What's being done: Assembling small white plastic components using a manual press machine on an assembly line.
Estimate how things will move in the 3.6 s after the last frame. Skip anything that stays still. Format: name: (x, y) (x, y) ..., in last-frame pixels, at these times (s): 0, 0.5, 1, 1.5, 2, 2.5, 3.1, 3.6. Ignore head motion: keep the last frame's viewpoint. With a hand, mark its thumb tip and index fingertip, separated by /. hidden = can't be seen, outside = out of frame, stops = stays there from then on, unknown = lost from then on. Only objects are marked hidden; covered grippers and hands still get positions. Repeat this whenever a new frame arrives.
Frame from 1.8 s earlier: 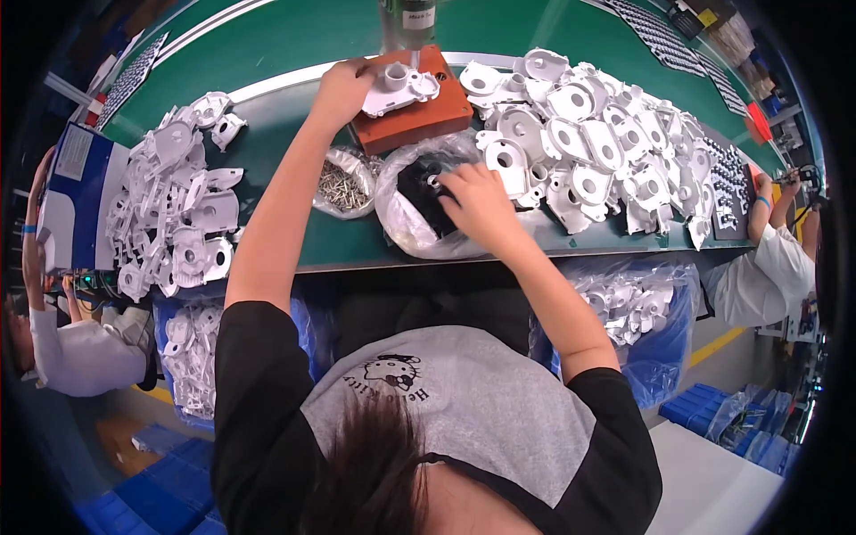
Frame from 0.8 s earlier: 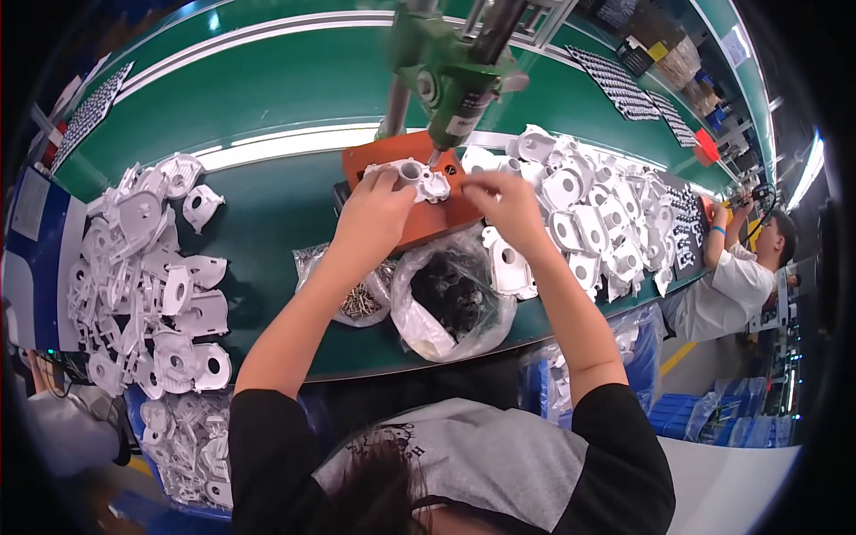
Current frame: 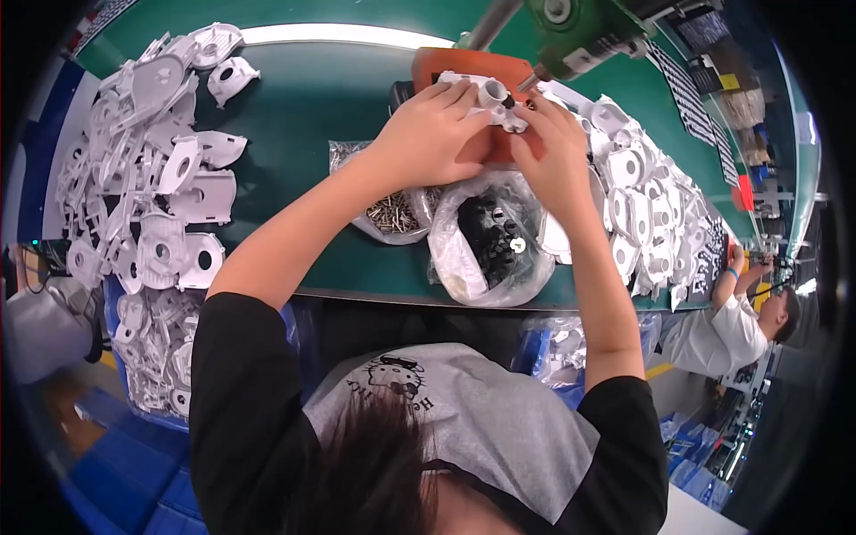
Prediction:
right hand: (519, 138)/(518, 114) (385, 219)/(376, 201) (408, 231)/(394, 214) (396, 230)/(390, 217) (481, 179)/(483, 163) (512, 103)/(515, 96) (514, 104)/(518, 100) (515, 131)/(514, 98)

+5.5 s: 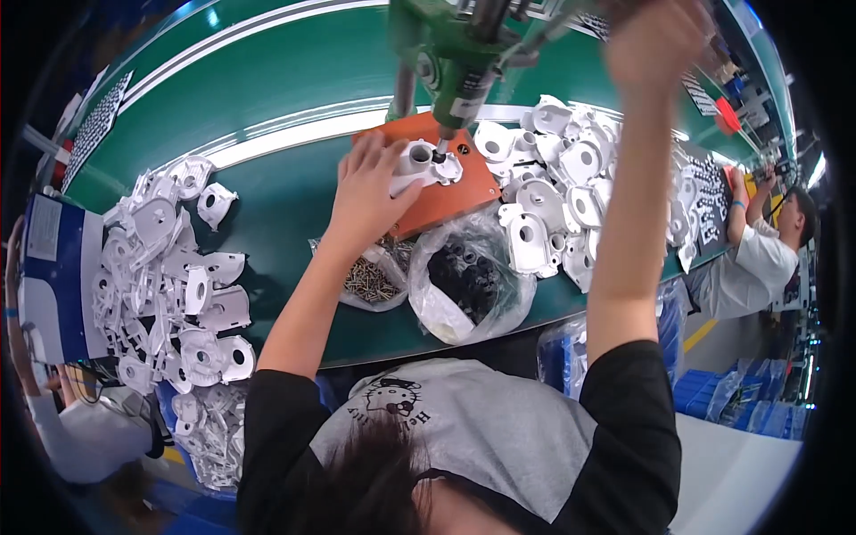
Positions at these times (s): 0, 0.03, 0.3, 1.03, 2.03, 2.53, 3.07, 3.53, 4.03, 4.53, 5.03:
white plastic housing: (423, 165) (428, 164) (430, 165) (386, 73) (386, 73) (386, 73) (386, 73) (386, 73) (386, 73) (386, 73) hidden
white plastic housing: (530, 243) (530, 243) (530, 243) (503, 225) (485, 210) (452, 207) (481, 191) (474, 194) (467, 206) (482, 198) (484, 207)
white plastic cover plate: (215, 205) (215, 205) (215, 205) (205, 214) (427, 187) (430, 200) hidden hidden hidden hidden hidden
metal press lever: (555, 29) (541, 28) (508, 31) hidden hidden hidden hidden hidden hidden hidden hidden
left hand: (420, 191)/(407, 153) (416, 186)/(409, 149) (397, 166)/(402, 148) (241, 169)/(215, 165) (408, 158)/(415, 141) (452, 207)/(424, 167) (466, 201)/(453, 169) (461, 203)/(443, 150) (463, 218)/(454, 166) (461, 207)/(458, 174) (461, 239)/(478, 214)
right hand: (689, 31)/(662, 18) outside outside (506, 241)/(507, 209) (515, 186)/(533, 161) (473, 197)/(481, 158) (499, 185)/(523, 144) (504, 185)/(529, 148) (491, 208)/(494, 167) (504, 214)/(525, 167) (512, 217)/(505, 201)

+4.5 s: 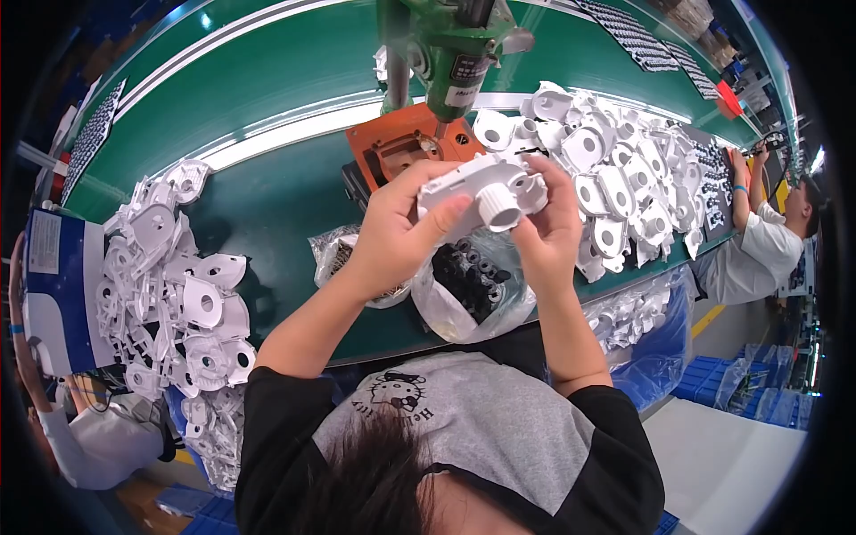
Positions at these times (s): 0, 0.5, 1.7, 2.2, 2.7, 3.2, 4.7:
white plastic housing: (484, 193) (489, 199) (422, 153) (422, 153) (419, 154) (420, 152) (427, 151)
small black plastic cap: hidden hidden (485, 207) (446, 141) (440, 145) stops
left hand: (462, 202)/(459, 167) (465, 234)/(482, 207) (412, 179)/(411, 164) (423, 202)/(416, 170) (424, 216)/(417, 171) (416, 193)/(418, 168) (437, 216)/(411, 168)
right hand: (508, 208)/(530, 157) (518, 209)/(510, 193) (489, 209)/(477, 192) (459, 146)/(455, 134) (448, 150)/(443, 141) (441, 162)/(438, 147) (451, 137)/(455, 136)

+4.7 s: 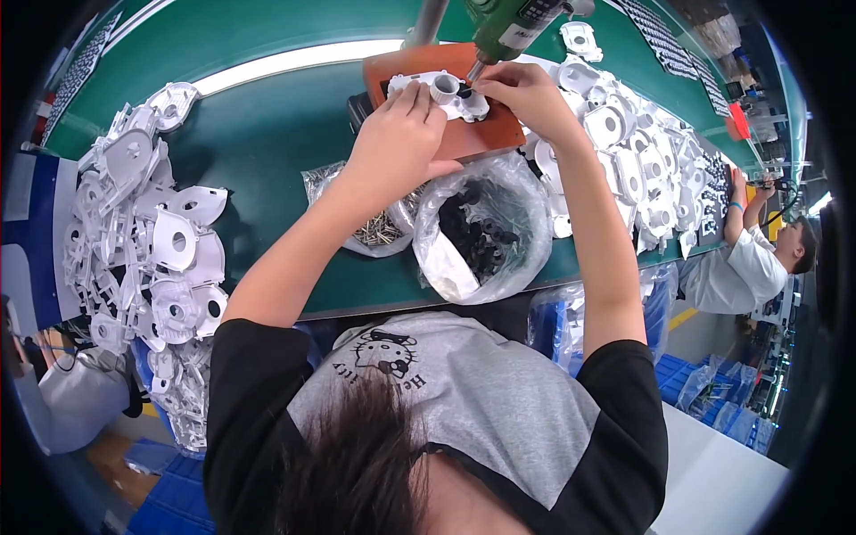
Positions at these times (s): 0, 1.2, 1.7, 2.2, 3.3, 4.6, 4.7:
white plastic housing: (443, 96) (429, 104) (435, 109) (435, 101) (337, 16) stops
white plastic housing: hidden hidden hidden hidden (615, 171) (637, 183) (637, 193)
metal press lever: hidden hidden (621, 117) (567, 6) outside stops
left hand: (448, 164)/(429, 108) (433, 166)/(415, 109) (442, 164)/(428, 109) (425, 102)/(423, 74) (212, 82)/(193, 85) (179, 102)/(163, 112) (175, 105)/(163, 112)
right hand: (477, 84)/(478, 85) (686, 165)/(673, 152) (687, 267)/(651, 254) outside (596, 194)/(602, 164) (651, 190)/(661, 172) (658, 195)/(673, 178)

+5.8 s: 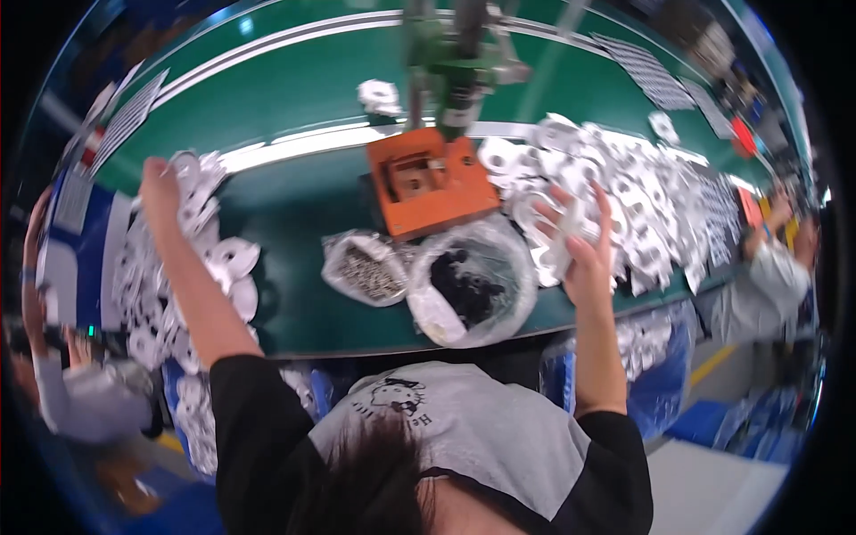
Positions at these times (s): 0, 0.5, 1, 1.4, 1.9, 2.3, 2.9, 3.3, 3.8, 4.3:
white plastic housing: (567, 234) (540, 212) (536, 213) (453, 194) (429, 173) (436, 171) (429, 171) (433, 169) stops
white plastic cover plate: (179, 171) (524, 210) (518, 221) hidden hidden hidden hidden hidden hidden hidden
small black plastic cap: hidden hidden hidden hidden (497, 285) (505, 264) (448, 164) stops
left hand: (168, 161)/(163, 163) (499, 232)/(505, 205) (520, 269)/(515, 219) (432, 160)/(430, 169) (407, 141)/(395, 135) (427, 187)/(414, 148) (435, 233)/(414, 165) (435, 225)/(420, 165) (436, 226)/(421, 166) (430, 207)/(420, 162)
right hand: (567, 234)/(591, 182) (521, 219)/(581, 171) (527, 218)/(573, 166) (507, 244)/(524, 198) (495, 293)/(499, 279) (509, 269)/(511, 262) (455, 169)/(454, 160) (455, 162)/(457, 158) (459, 179)/(456, 171) (391, 292)/(394, 286)

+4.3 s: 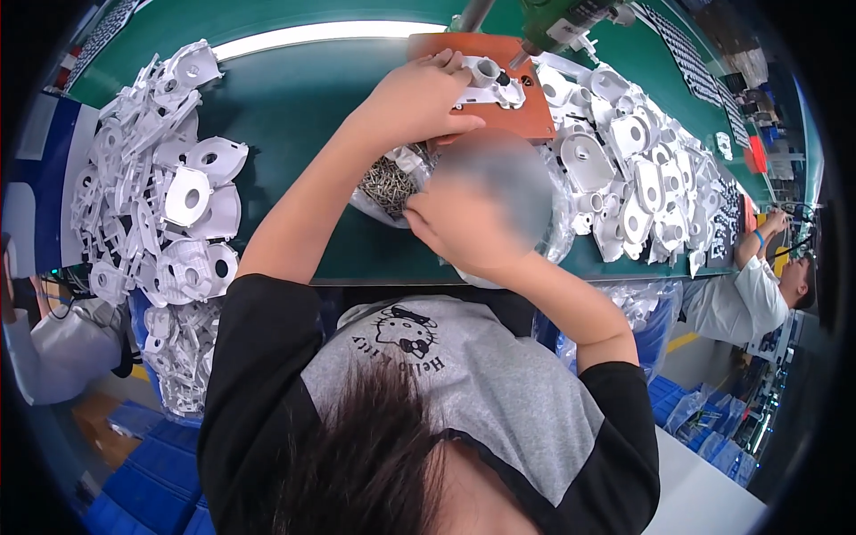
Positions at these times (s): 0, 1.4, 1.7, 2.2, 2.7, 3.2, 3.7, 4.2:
left hand: (471, 121)/(463, 69) (473, 146)/(459, 70) (467, 146)/(461, 73) stops
right hand: (416, 216)/(421, 210) (472, 190)/(472, 183) (538, 123)/(532, 113) (509, 75)/(514, 64) (505, 70)/(513, 61) (509, 76)/(513, 72) stops

